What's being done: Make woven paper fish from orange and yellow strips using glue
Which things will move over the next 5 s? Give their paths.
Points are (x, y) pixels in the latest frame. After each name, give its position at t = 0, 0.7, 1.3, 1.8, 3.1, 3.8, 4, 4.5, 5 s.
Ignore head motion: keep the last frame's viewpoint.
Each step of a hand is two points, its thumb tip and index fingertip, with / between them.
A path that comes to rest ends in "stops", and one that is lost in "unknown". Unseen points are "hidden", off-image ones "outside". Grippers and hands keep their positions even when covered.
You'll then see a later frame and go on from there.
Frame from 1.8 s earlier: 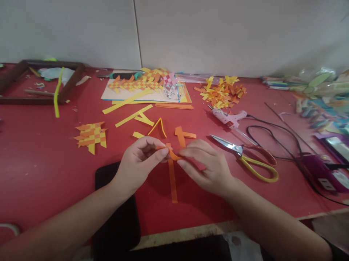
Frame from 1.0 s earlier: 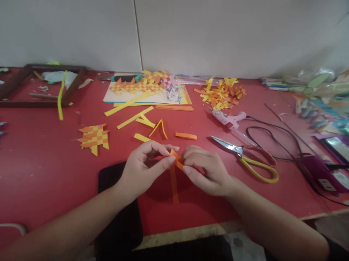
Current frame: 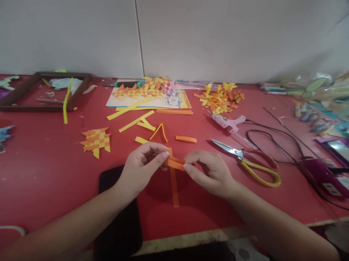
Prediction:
orange paper strip: (176, 164) (179, 160) (177, 154) (178, 152) (187, 132) stops
orange paper strip: (173, 181) (173, 181) (173, 181) (173, 181) (173, 181) (189, 155) (182, 159) (181, 156) (178, 155)
left hand: (169, 153)/(167, 152) (173, 159)/(169, 156) (167, 153)/(165, 151) (167, 152)/(163, 149) (160, 146)/(158, 147) (178, 170)/(172, 151) (177, 168)/(171, 159) (172, 159)/(167, 156) (169, 157)/(166, 153)
right hand: (185, 165)/(187, 171) (185, 161)/(188, 165) (188, 154)/(191, 154) (189, 152)/(192, 150) (180, 161)/(179, 146) (182, 159)/(182, 157) (180, 162)/(184, 158) (182, 161)/(185, 152) (183, 159)/(184, 151)

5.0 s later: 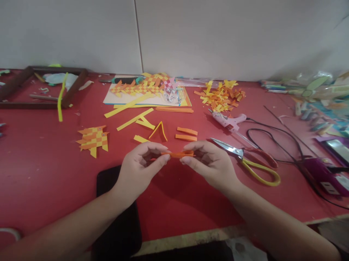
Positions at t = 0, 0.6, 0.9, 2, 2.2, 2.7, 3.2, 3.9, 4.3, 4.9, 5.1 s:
orange paper strip: (178, 154) (176, 151) (176, 152) (186, 140) (190, 138) stops
folded yellow paper strip: (142, 139) (142, 139) (142, 139) (142, 139) (142, 139) (169, 180) (163, 176) (166, 178) (166, 176) (185, 195) (187, 193)
folded yellow paper strip: (146, 123) (146, 123) (146, 123) (146, 123) (146, 131) (148, 148) (160, 155) (164, 162) (163, 164) (175, 179) (173, 184)
folded yellow paper strip: (160, 130) (160, 130) (160, 130) (160, 130) (160, 130) (160, 130) (160, 130) (160, 130) (173, 128) (166, 179) (164, 177)
left hand: (169, 157)/(165, 152) (165, 151)/(163, 148) (165, 150)/(161, 149) (149, 130)/(150, 120) (152, 140)/(156, 127) (167, 170)/(168, 154) (159, 143)/(175, 129) (165, 124)/(173, 114) (170, 129)/(176, 123) (158, 174)/(168, 163) (161, 175)/(168, 163)
right hand: (184, 158)/(185, 151) (187, 151)/(191, 151) (188, 152)/(194, 153) (198, 136)/(195, 136) (195, 139)/(191, 139) (187, 150)/(183, 150) (187, 148)/(182, 145) (173, 175)/(174, 177) (175, 179)/(165, 171) (183, 174)/(181, 168) (181, 176)/(185, 174)

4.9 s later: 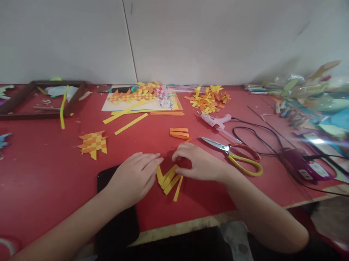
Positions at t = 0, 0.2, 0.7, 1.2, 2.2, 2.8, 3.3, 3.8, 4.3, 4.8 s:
folded yellow paper strip: (176, 186) (182, 188) stops
folded yellow paper strip: (169, 176) (167, 181) (166, 168) (166, 165) (163, 169) (164, 161) stops
folded yellow paper strip: (160, 175) (158, 173) (155, 165) (155, 165) (156, 164) (155, 162) (154, 162) (154, 157) stops
left hand: (153, 171)/(162, 161) (156, 172)/(162, 161) (158, 169)/(158, 165) (159, 172)/(159, 168) (154, 173)/(156, 170) (156, 173)/(157, 167) (157, 171)/(160, 167) (184, 191)/(177, 185) (184, 179)/(182, 182) (182, 169)/(172, 173)
right hand: (175, 170)/(174, 165) (174, 172)/(177, 170) (171, 165)/(173, 163) (170, 158)/(171, 157) (164, 168)/(167, 161) (206, 128)/(177, 135) (200, 127)/(195, 147) (189, 138)/(187, 158) (199, 134)/(170, 142) (202, 132)/(171, 138)

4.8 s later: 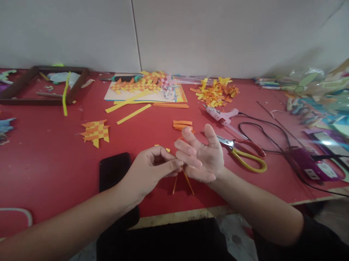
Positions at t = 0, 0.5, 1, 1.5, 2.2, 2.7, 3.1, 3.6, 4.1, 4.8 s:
folded yellow paper strip: (168, 151) (168, 151) (168, 151) (168, 151) (168, 151) (161, 162) (162, 162) stops
folded yellow paper strip: (157, 146) (157, 146) (157, 146) (158, 151) (159, 158) (158, 162) (159, 164) stops
left hand: (184, 161)/(174, 164) (175, 158)/(170, 149) (159, 143)/(153, 140) (167, 150)/(168, 142) (155, 159)/(162, 155) (157, 166)/(160, 156) (158, 167)/(161, 158) (158, 168)/(162, 154) (158, 168)/(162, 155) (157, 167)/(162, 157)
right hand: (207, 125)/(175, 129) (207, 123)/(192, 126) (209, 127)/(202, 132) (166, 162)/(164, 150) (208, 105)/(216, 101) (165, 161)/(162, 157) (168, 161)/(162, 156) (169, 162)/(162, 158) stops

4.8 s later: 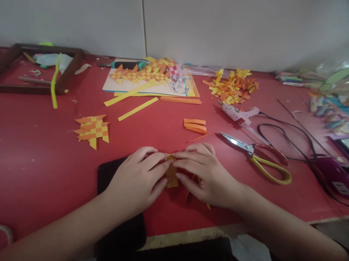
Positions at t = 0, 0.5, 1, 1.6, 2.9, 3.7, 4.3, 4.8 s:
orange paper strip: (197, 130) (197, 130) (197, 130) (197, 130) (197, 130) (197, 130) (176, 161) (166, 151)
folded yellow paper strip: (198, 194) (197, 186) (188, 170) (185, 172) (179, 171) stops
left hand: (166, 175)/(172, 163) (168, 175)/(172, 163) (168, 176)/(172, 162) (168, 176)/(173, 163) (169, 177)/(173, 163) (168, 176)/(173, 161) (177, 176)/(164, 139) (165, 152)/(161, 148)
right hand: (180, 171)/(172, 165) (202, 176)/(193, 177) (196, 155)/(182, 154) (186, 163)/(182, 163) (180, 170)/(176, 162) (202, 142)/(193, 133) (190, 169)/(180, 174) (190, 157)/(188, 153)

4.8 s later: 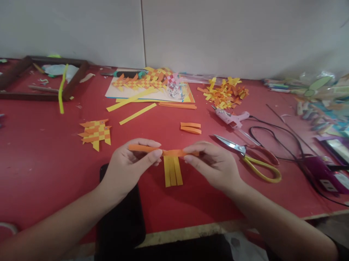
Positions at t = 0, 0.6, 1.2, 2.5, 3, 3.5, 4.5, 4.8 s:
orange paper strip: (164, 152) (162, 151) (150, 152) (153, 153) (153, 152) (157, 153) (162, 155) (162, 155)
pink hot glue gun: (231, 118) (231, 118) (231, 118) (214, 143) (200, 151) (206, 148) (206, 159) (206, 159)
left hand: (163, 151)/(159, 148) (163, 150)/(150, 132) (157, 142)/(146, 139) (155, 151)/(158, 146) (163, 166)/(158, 151) (159, 155)/(162, 146) (163, 163)/(167, 146) (163, 163)/(167, 146)
right hand: (186, 156)/(183, 152) (186, 170)/(177, 173) (170, 169)/(166, 154) (218, 149)/(210, 148) (203, 155)/(203, 157) (205, 153)/(203, 153) (205, 161)/(202, 159) (206, 161)/(202, 159)

